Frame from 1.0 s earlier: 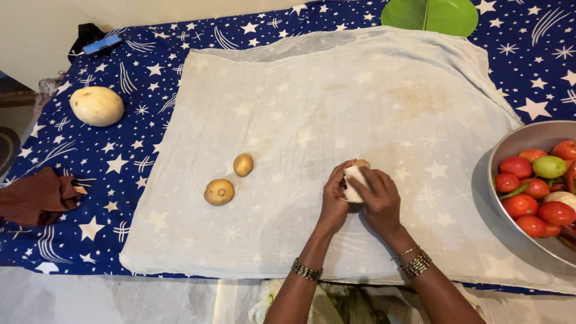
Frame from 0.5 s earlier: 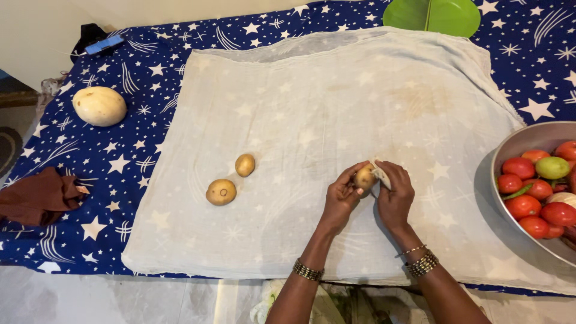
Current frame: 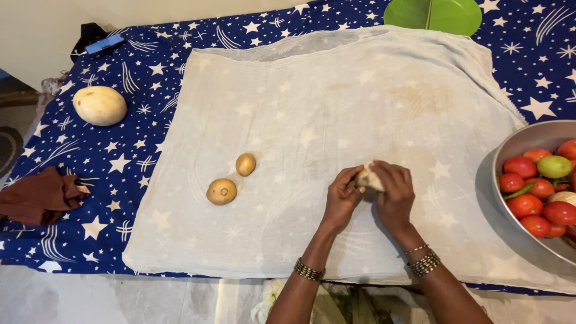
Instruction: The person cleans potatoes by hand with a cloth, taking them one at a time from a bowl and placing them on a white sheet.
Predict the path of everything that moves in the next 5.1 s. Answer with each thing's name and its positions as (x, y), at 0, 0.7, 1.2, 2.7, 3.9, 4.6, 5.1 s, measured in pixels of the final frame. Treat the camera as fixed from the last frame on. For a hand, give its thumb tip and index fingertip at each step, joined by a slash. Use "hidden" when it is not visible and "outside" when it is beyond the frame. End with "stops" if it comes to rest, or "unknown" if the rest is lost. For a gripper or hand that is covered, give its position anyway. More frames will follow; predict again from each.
small yellow-brown potato: (363, 178) (369, 177) (365, 176) (338, 170) (333, 172) (343, 170) (333, 170)
small white wiping cloth: (373, 179) (386, 179) (379, 179) (349, 194) (351, 188) (347, 193) (368, 183)
left hand: (362, 190)/(365, 168) (375, 191)/(369, 170) (358, 177)/(366, 171) (327, 166)/(334, 154) (329, 175)/(340, 154) (334, 172)/(345, 156) (332, 169)/(325, 160)
right hand: (383, 186)/(372, 166) (384, 177)/(382, 167) (383, 185)/(376, 163) (363, 199)/(350, 177) (364, 198)/(351, 180) (357, 198)/(348, 180) (378, 190)/(367, 170)

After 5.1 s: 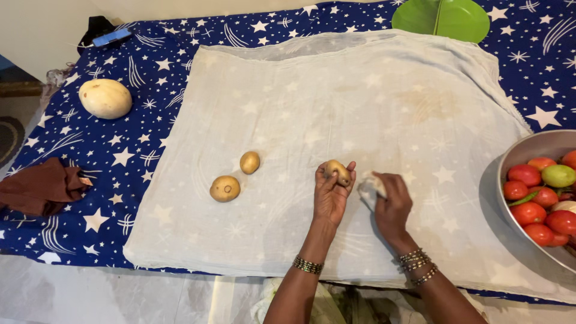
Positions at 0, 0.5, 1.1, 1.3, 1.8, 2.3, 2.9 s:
small yellow-brown potato: (337, 172) (338, 171) (340, 172) (337, 172) (332, 169) (342, 168) (305, 162)
small white wiping cloth: (373, 186) (349, 195) (361, 187) (355, 190) (381, 177) (353, 190) (361, 190)
left hand: (336, 171)/(330, 161) (342, 171)/(334, 160) (348, 172)/(336, 161) (346, 171)/(333, 162) (331, 167)/(323, 157) (338, 170)/(334, 154) (313, 167)/(296, 151)
right hand: (383, 193)/(372, 173) (364, 203)/(348, 184) (376, 196)/(365, 176) (368, 199)/(357, 178) (392, 189)/(384, 168) (368, 200)/(351, 180) (374, 198)/(362, 182)

